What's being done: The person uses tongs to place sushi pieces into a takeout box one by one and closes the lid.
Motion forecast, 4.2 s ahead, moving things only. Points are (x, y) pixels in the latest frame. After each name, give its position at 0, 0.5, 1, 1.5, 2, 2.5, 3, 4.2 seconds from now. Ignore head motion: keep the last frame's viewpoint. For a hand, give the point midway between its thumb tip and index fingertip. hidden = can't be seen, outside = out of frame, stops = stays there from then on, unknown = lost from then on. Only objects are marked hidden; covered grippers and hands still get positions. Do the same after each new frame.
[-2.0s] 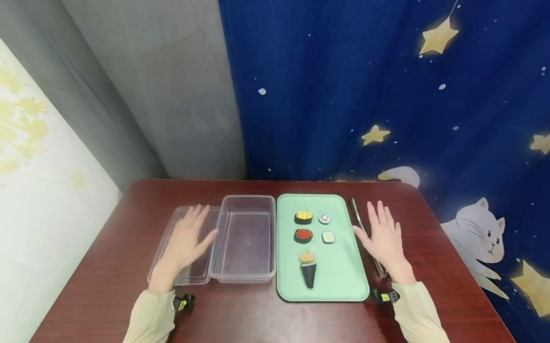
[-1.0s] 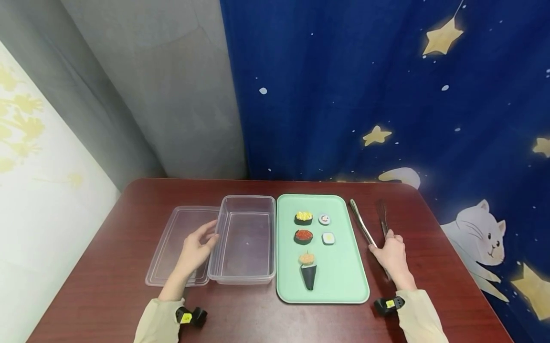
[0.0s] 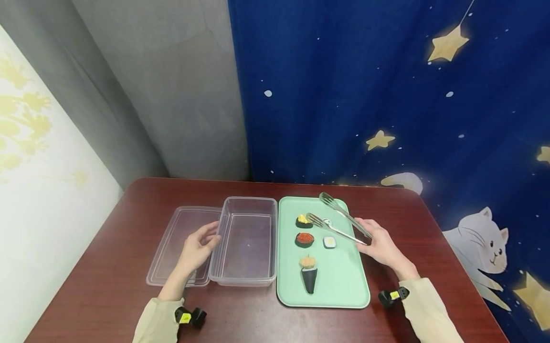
metal tongs: (341, 221) (329, 225) (328, 225) (329, 223) (322, 210) (301, 203) (274, 209) (257, 215)
yellow corn gunkan sushi: (303, 221) (303, 221) (305, 219) (305, 216) (297, 202) (274, 197) (249, 207) (237, 218)
right hand: (351, 232) (338, 231) (337, 231) (338, 227) (331, 213) (310, 205) (284, 209) (267, 209)

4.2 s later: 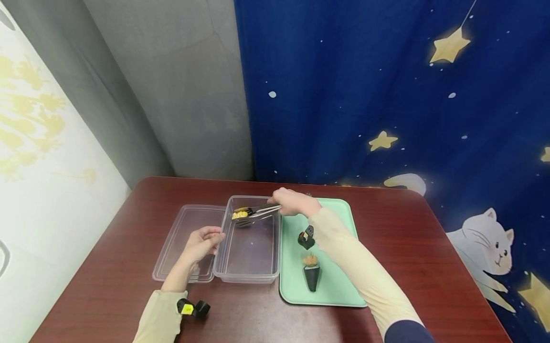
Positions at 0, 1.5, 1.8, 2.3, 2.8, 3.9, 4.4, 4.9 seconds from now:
metal tongs: (260, 212) (283, 199) (305, 198) (337, 207) (351, 222) (352, 230) (352, 222) (341, 208)
round maki roll: (328, 224) (328, 224) (328, 224) (328, 224) (328, 224) (328, 222) (326, 214) (314, 198)
right hand: (271, 207) (293, 200) (315, 200) (349, 214) (361, 230) (362, 237) (362, 231) (350, 216)

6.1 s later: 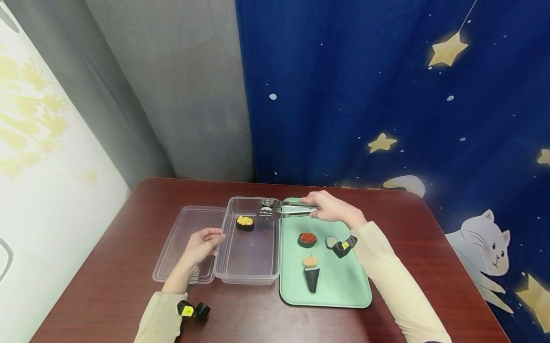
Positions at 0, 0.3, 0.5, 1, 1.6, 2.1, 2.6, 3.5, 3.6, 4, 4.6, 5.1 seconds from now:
metal tongs: (289, 209) (284, 211) (278, 212) (273, 215) (270, 216) (271, 216) (275, 211) (321, 223) (325, 227) (331, 237) (332, 243) (332, 242)
round maki roll: (266, 209) (263, 214) (260, 217) (260, 220) (260, 223) stops
right hand: (300, 209) (295, 207) (292, 206) (289, 208) (284, 207) (284, 207) (289, 206) (333, 228) (337, 232) (343, 243) (342, 249) (343, 247)

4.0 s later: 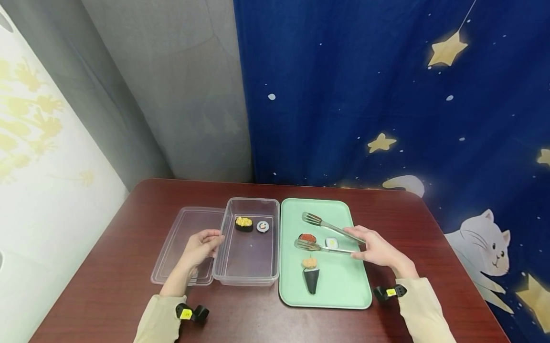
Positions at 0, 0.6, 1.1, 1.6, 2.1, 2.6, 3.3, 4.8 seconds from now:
metal tongs: (331, 238) (331, 243) (331, 243) (332, 227) (321, 212) (298, 207) (269, 221) (260, 233)
red roe gunkan sushi: (307, 239) (307, 239) (308, 236) (308, 219) (294, 205) (272, 202) (244, 221) (242, 240)
right hand: (343, 243) (342, 249) (343, 248) (343, 233) (331, 216) (309, 210) (279, 221) (273, 229)

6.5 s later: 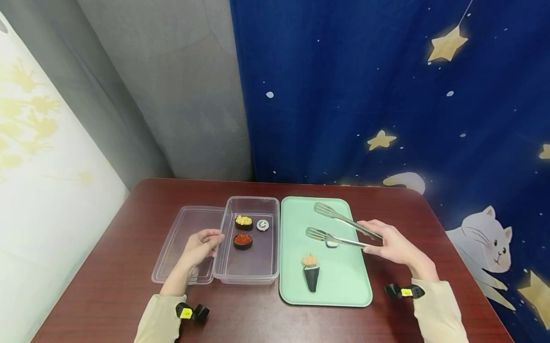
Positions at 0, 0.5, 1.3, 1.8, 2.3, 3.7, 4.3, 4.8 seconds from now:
metal tongs: (345, 229) (354, 244) (358, 251) (356, 244) (339, 222) (280, 223) (273, 227) (270, 229)
square maki roll: (332, 243) (332, 243) (332, 242) (329, 234) (311, 214) (260, 232) (261, 237) (262, 239)
right hand: (356, 237) (367, 254) (372, 260) (369, 252) (351, 228) (293, 218) (287, 219) (283, 221)

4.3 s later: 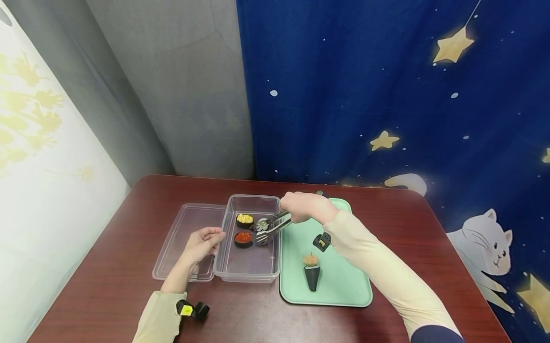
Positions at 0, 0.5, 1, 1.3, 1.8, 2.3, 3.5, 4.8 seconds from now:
metal tongs: (275, 226) (271, 228) (281, 220) (297, 220) (323, 260) (329, 292) (326, 294) (289, 242)
cone hand roll sushi: (312, 272) (312, 272) (312, 272) (312, 272) (312, 272) (312, 272) (311, 269) (262, 232)
right hand: (289, 218) (284, 220) (294, 216) (308, 228) (332, 276) (335, 311) (330, 311) (298, 250)

